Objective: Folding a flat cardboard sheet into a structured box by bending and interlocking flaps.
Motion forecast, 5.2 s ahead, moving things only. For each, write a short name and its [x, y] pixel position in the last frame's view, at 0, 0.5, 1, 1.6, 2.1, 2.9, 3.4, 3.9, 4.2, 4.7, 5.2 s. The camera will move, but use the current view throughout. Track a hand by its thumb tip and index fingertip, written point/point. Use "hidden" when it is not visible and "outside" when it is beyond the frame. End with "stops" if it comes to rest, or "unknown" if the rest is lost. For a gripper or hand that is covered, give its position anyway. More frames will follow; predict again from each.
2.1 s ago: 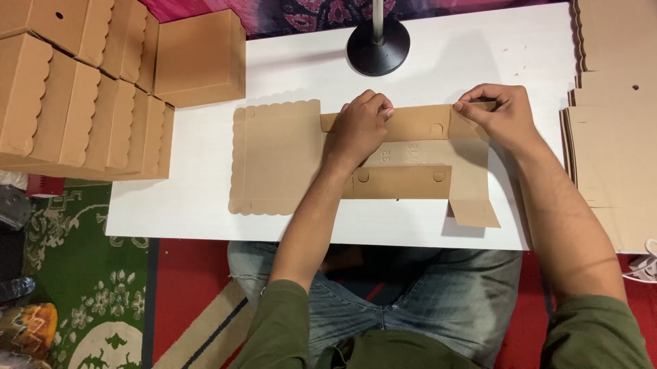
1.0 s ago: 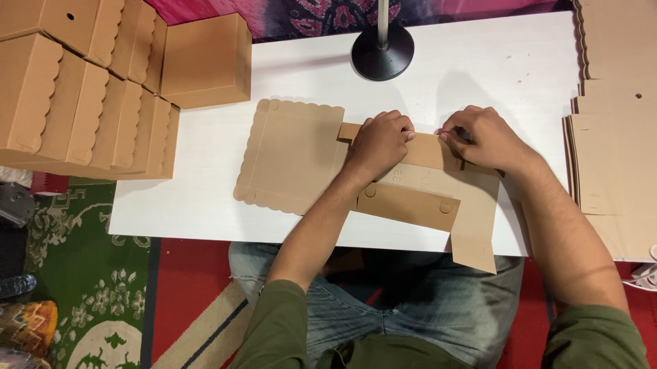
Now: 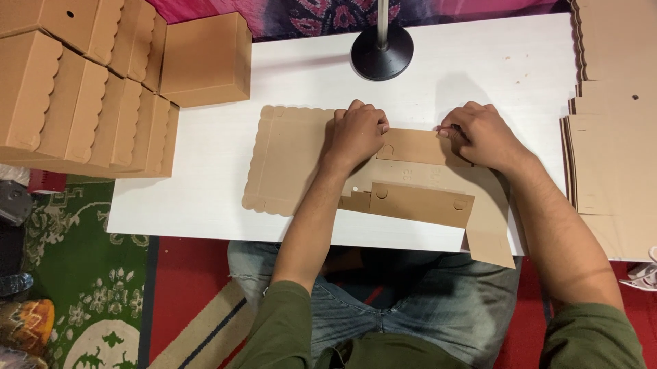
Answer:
flat brown cardboard box blank with scalloped lid: [381, 171] [385, 173] [396, 167] [397, 166] [397, 167] [397, 166] [397, 166] [397, 166] [397, 165] [381, 152] [372, 145]
left hand: [386, 128]/[384, 133] [390, 130]/[390, 137] [384, 116]/[380, 121] [387, 117]/[382, 125] [389, 122]/[385, 127] [386, 122]/[383, 126] [383, 119]/[373, 122] [378, 120]/[372, 124] [369, 121]/[369, 125] [352, 110]/[352, 114] [337, 110]/[338, 110]
right hand: [441, 134]/[450, 134] [436, 136]/[441, 138] [445, 125]/[450, 127] [445, 124]/[451, 127] [446, 125]/[450, 127] [445, 125]/[451, 126] [445, 124]/[451, 125] [445, 124]/[451, 125] [446, 124]/[451, 125] [448, 126]/[448, 120] [448, 127]/[448, 118]

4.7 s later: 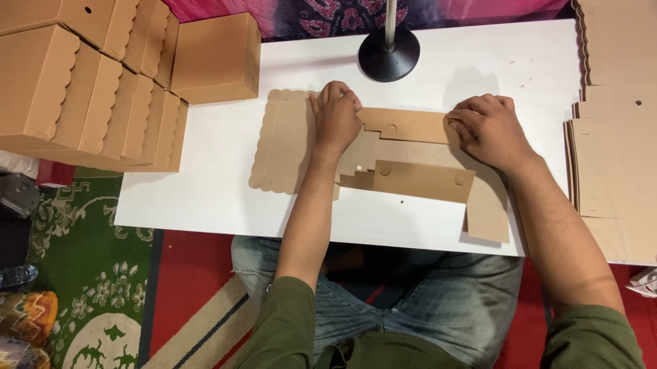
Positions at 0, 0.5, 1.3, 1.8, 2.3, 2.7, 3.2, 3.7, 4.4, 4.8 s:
flat brown cardboard box blank with scalloped lid: [385, 151] [376, 143] [375, 143] [379, 143] [382, 142] [383, 141] [383, 133] [378, 136] stops
left hand: [357, 108]/[357, 111] [342, 108]/[343, 108] [378, 118]/[380, 111] [395, 124]/[394, 114] [418, 123]/[416, 116] [422, 115]/[423, 106] [419, 96]/[420, 97] [414, 100]/[410, 102] [417, 100]/[418, 97] [402, 88]/[398, 95]
right hand: [452, 125]/[453, 119] [453, 126]/[453, 117] [453, 126]/[450, 115] [438, 123]/[434, 108] [435, 122]/[430, 105] [437, 121]/[431, 102] [434, 114]/[428, 96] [436, 114]/[426, 102] [435, 113]/[430, 104] [443, 105]/[446, 102]

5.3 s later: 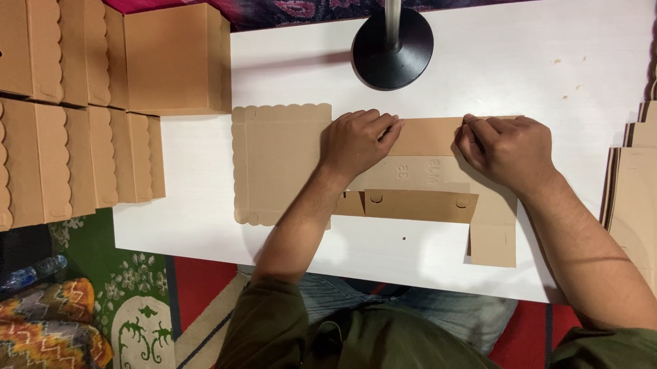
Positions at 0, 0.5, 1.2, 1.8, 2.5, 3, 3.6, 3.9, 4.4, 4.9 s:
flat brown cardboard box blank with scalloped lid: [376, 171] [376, 172] [378, 171] [383, 170] [389, 170] [388, 173] [389, 171] [385, 171] [386, 170] [390, 172]
left hand: [391, 119]/[388, 126] [387, 115]/[367, 123] [361, 121]/[353, 125] [344, 125]/[335, 118] [409, 125]/[383, 110] [483, 124]/[462, 116] [458, 121]/[435, 117] [405, 118]/[386, 118] [355, 118]/[333, 120] [348, 118]/[326, 122]
right hand: [467, 127]/[470, 121] [473, 119]/[479, 128] [473, 119]/[482, 125] [479, 125]/[486, 125] [493, 124]/[490, 109] [506, 115]/[506, 95] [505, 110]/[503, 97] [499, 110]/[497, 99] [500, 109]/[501, 102] [495, 112]/[502, 105]

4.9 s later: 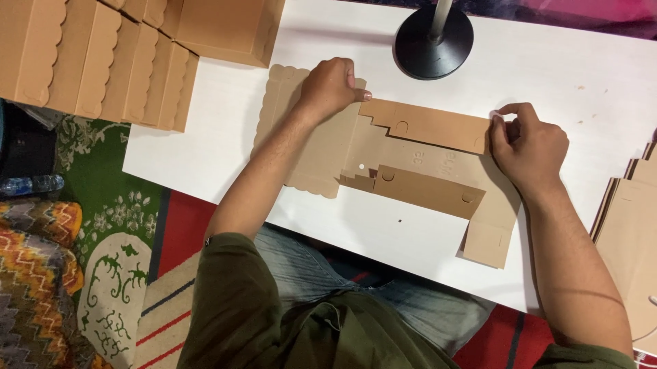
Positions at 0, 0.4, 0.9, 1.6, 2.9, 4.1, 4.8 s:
flat brown cardboard box blank with scalloped lid: [392, 152] [390, 152] [392, 152] [392, 148] [391, 149] [409, 167] [409, 180]
left hand: [367, 94]/[347, 91] [410, 105]/[391, 97] [479, 118]/[462, 106] [445, 110]/[426, 100] [330, 111]/[333, 73] [329, 157]/[307, 135] [296, 223]/[275, 198]
right hand: [498, 117]/[505, 112] [484, 123]/[502, 108] [479, 126]/[507, 101] [478, 128]/[506, 104] [473, 127]/[504, 100] [419, 235]/[427, 212] [383, 217]/[387, 205]

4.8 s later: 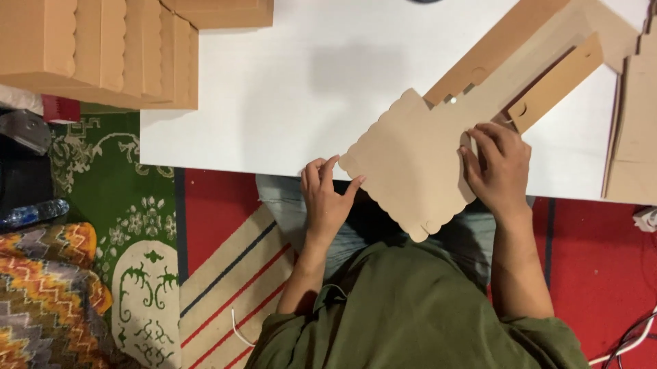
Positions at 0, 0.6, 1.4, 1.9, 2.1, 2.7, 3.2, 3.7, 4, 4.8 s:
left hand: [367, 177]/[339, 157] [373, 173]/[359, 155] [385, 183]/[375, 155] [383, 187]/[375, 155] [382, 187]/[374, 155] [382, 187]/[375, 156] [378, 184]/[374, 157] stops
right hand: [461, 147]/[468, 131] [464, 145]/[465, 131] [387, 179]/[375, 154] [383, 171]/[377, 139] [399, 152]/[396, 117] [376, 179]/[369, 142] [398, 153]/[394, 116] [376, 173]/[376, 136] [380, 170]/[377, 138] [382, 174]/[372, 142]

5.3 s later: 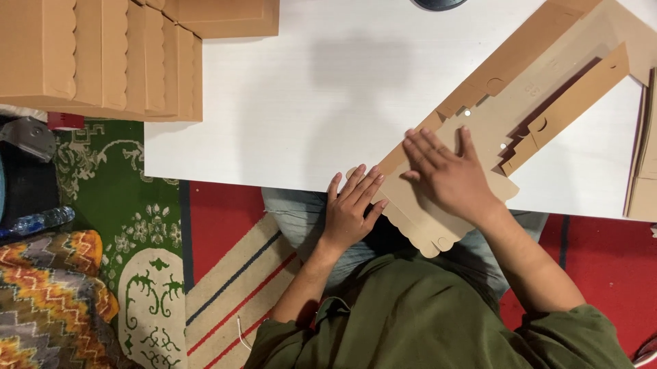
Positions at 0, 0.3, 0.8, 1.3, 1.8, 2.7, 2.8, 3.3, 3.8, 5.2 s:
right hand: [405, 176]/[403, 140] [414, 158]/[418, 124] [390, 187]/[379, 163] [420, 156]/[419, 125] [391, 189]/[383, 160] [401, 173]/[395, 143] [415, 154]/[412, 124] [389, 189]/[378, 163] [399, 180]/[390, 144] [387, 189]/[379, 162]

